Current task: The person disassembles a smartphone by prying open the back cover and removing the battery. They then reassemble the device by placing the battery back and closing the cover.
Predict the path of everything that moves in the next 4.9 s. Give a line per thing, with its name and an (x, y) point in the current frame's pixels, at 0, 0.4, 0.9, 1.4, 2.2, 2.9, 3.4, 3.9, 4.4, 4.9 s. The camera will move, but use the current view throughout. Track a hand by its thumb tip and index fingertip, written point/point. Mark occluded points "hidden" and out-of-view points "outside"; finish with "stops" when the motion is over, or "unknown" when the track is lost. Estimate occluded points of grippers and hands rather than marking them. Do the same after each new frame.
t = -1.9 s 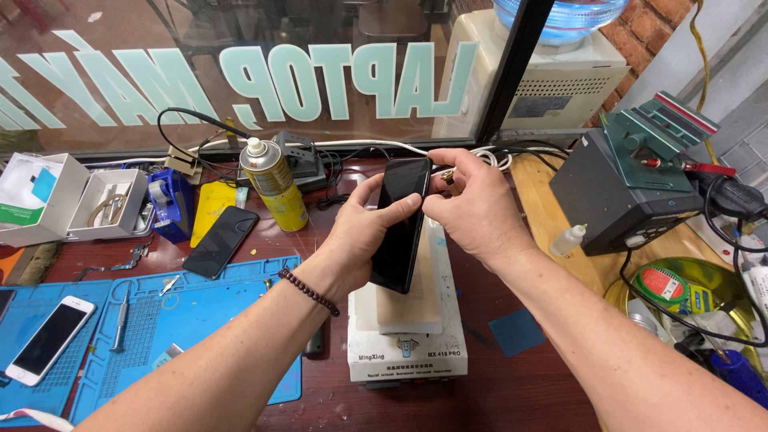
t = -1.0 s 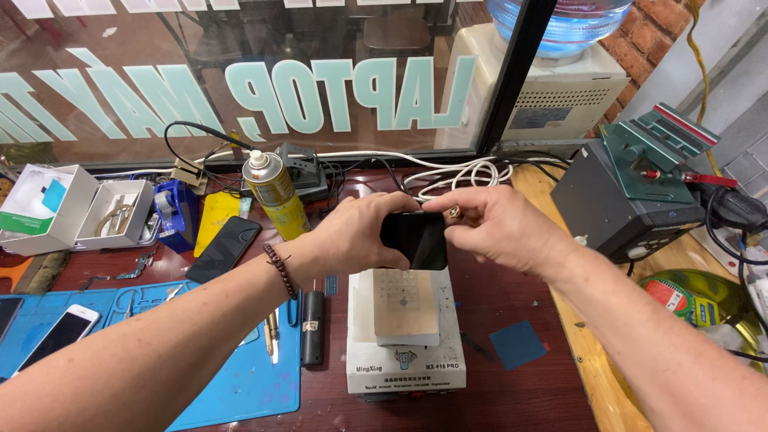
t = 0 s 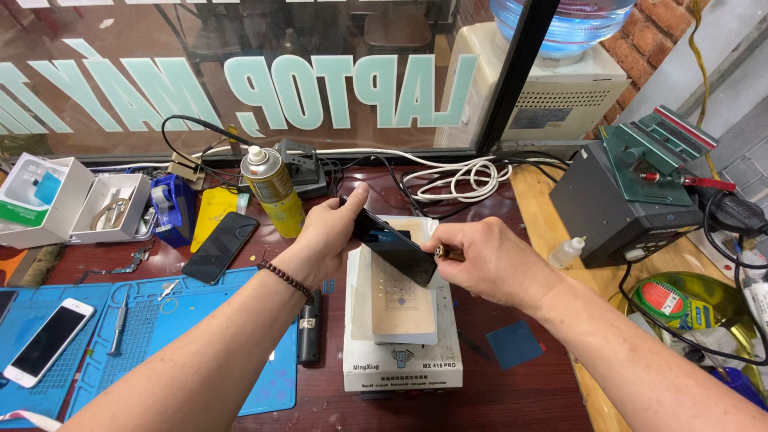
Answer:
black smartphone: (394, 247) (401, 246) (412, 245) (413, 237) (417, 237) (421, 238) (430, 241) (429, 242) (389, 236) (396, 261)
brass precision screwdriver: (442, 251) (421, 230) (406, 211) (422, 203) (406, 175) (398, 157) (413, 142) (417, 137) (480, 260) (476, 311)
left hand: (364, 187)/(367, 207) (373, 189)/(369, 207) (381, 185)/(379, 205) (410, 217)/(375, 170) (414, 220)/(382, 175) (419, 219)/(387, 167) (433, 226)/(385, 155) (440, 229)/(389, 150) (371, 206)/(416, 208) (411, 289)/(375, 254)
right hand: (446, 265)/(430, 248) (436, 244)/(435, 236) (411, 223)/(406, 210) (424, 218)/(422, 208) (404, 192)/(385, 177) (393, 185)/(389, 172) (409, 169)/(411, 169) (416, 168)/(420, 171) (422, 200)/(413, 209) (432, 251)/(438, 261)

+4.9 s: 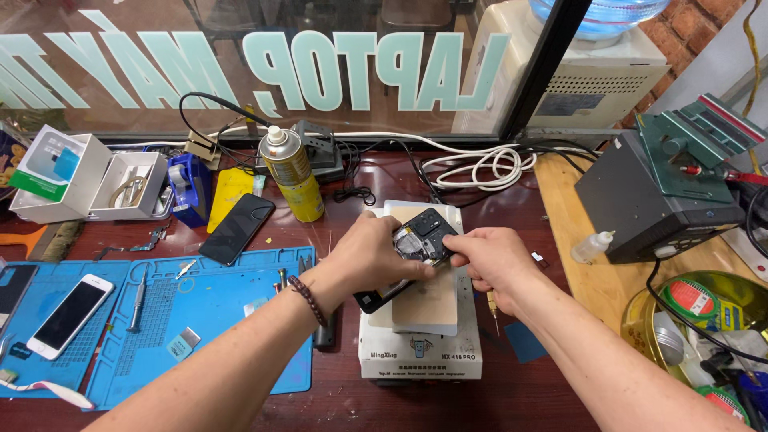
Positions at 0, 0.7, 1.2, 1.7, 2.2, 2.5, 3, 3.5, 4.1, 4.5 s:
brass precision screwdriver: (492, 302) (464, 206) (451, 212) (446, 211) (443, 219) (441, 214) (440, 220) (440, 218) (441, 217) (475, 197)
right hand: (449, 240)/(454, 251) (475, 168)/(469, 183) (452, 181)/(452, 190) (445, 186)/(443, 182) (437, 203)/(455, 201) (443, 209)/(428, 198) (436, 201)/(434, 195) (441, 203)/(433, 196) (439, 199)/(427, 188) (486, 173)/(482, 145)

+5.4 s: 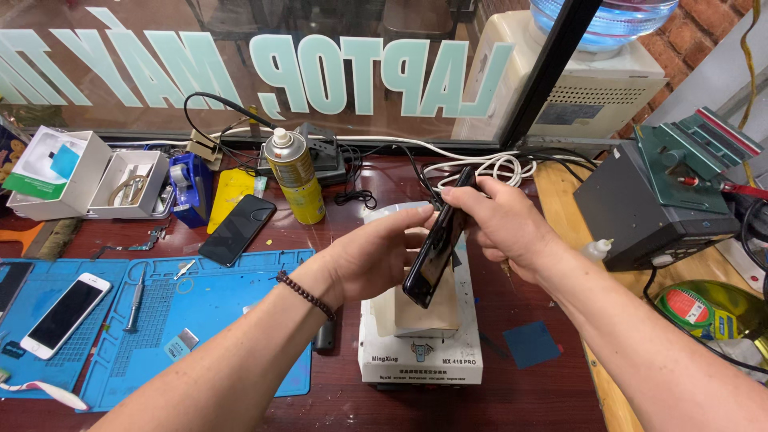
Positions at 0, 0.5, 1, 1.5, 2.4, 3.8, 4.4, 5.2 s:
black smartphone: (437, 240) (429, 243) (408, 238) (408, 254) (404, 261) (415, 264) (419, 265) (424, 266)
black phone back frame: (444, 235) (447, 241) (463, 233) (542, 255) (507, 282) (484, 265) stops
brass precision screwdriver: (504, 264) (507, 250) (499, 235) hidden hidden hidden (496, 275) (489, 239)
left hand: (424, 212)/(442, 225) (430, 230)/(446, 225) (399, 215)/(426, 225) (397, 246)/(389, 235) (396, 259)/(383, 250) (405, 248)/(385, 239) (408, 250)/(389, 241) (412, 251)/(394, 242)
right hand: (449, 192)/(450, 200) (448, 198)/(434, 185) (472, 185)/(454, 177) (557, 215)/(515, 220) (503, 249)/(517, 253) (428, 252)/(426, 237) (440, 230)/(450, 229) (442, 236)/(437, 225)

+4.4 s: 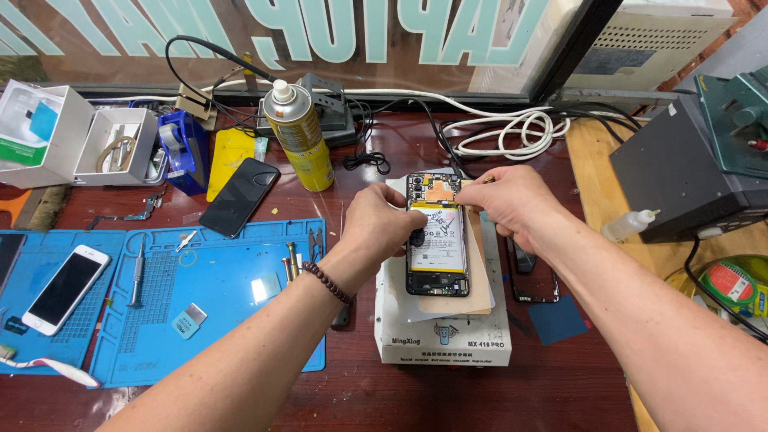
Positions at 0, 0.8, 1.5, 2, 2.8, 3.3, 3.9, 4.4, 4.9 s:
black smartphone: (436, 235) (440, 236) (437, 237) (432, 234) (432, 234) (438, 234) (430, 217) (438, 238) (443, 243)
brass precision screwdriver: (518, 246) (514, 208) (510, 171) (483, 168) (480, 168) (547, 272) (521, 298) (526, 295) (499, 171)
tan paper sheet: (467, 282) (467, 282) (467, 282) (467, 282) (467, 282) (467, 282) (455, 285) (442, 281) (442, 281)
left hand: (424, 219)/(403, 209) (429, 221)/(408, 211) (419, 208)/(451, 185) (415, 209)/(447, 190) (422, 227)/(395, 188) (425, 234)/(403, 214) (415, 209)/(399, 207) (427, 234)/(412, 231) (440, 235)/(469, 181)
right hand: (459, 198)/(469, 196) (462, 205)/(456, 193) (536, 132)/(533, 135) (491, 140)/(490, 140) (489, 139)/(484, 133) (490, 203)/(487, 214) (477, 244)/(480, 251) (514, 228)/(502, 227) (495, 159)/(502, 148)

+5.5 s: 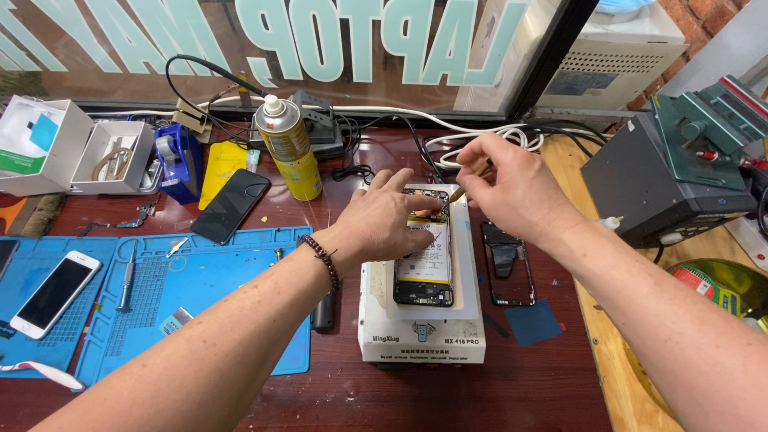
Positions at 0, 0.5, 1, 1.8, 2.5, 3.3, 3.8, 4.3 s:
brass precision screwdriver: (463, 188) (448, 193) (449, 194) (459, 185) (470, 204) (504, 253) stops
left hand: (429, 245)/(440, 210) (430, 244)/(439, 208) (431, 243)/(440, 208) (432, 244)/(441, 207) (409, 204)/(403, 204) (393, 209)/(389, 213) (378, 226)/(374, 224) (378, 227)/(373, 225)
right hand: (460, 175)/(463, 163) (440, 183)/(442, 164) (446, 179)/(430, 175) (457, 164)/(443, 159) (452, 210)/(449, 199) (459, 210)/(459, 202) (456, 214)/(459, 211) (452, 215)/(456, 214)

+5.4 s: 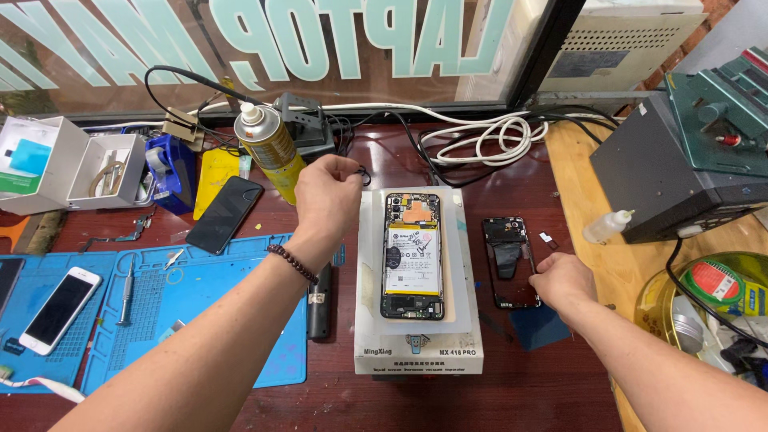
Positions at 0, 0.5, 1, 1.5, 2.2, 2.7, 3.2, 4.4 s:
black phone back frame: (511, 262) (503, 248) (432, 203) (420, 248) (418, 249) stops
brass precision screwdriver: hidden (566, 306) (486, 319) (510, 265) (499, 255) (503, 262) hidden hidden
left hand: (354, 175)/(354, 170) (437, 170)/(440, 160) (418, 153)/(421, 166) (394, 185)/(403, 181) (394, 190)/(400, 186) (391, 194)/(396, 191) (393, 195)/(396, 191) (392, 202)/(400, 191)
right hand: (532, 280)/(542, 272) (523, 254)/(527, 251) (427, 246)/(435, 240) (456, 186)/(454, 177) (442, 200)/(444, 193) (445, 202)/(445, 191) (441, 209)/(433, 185) (445, 214)/(440, 188)

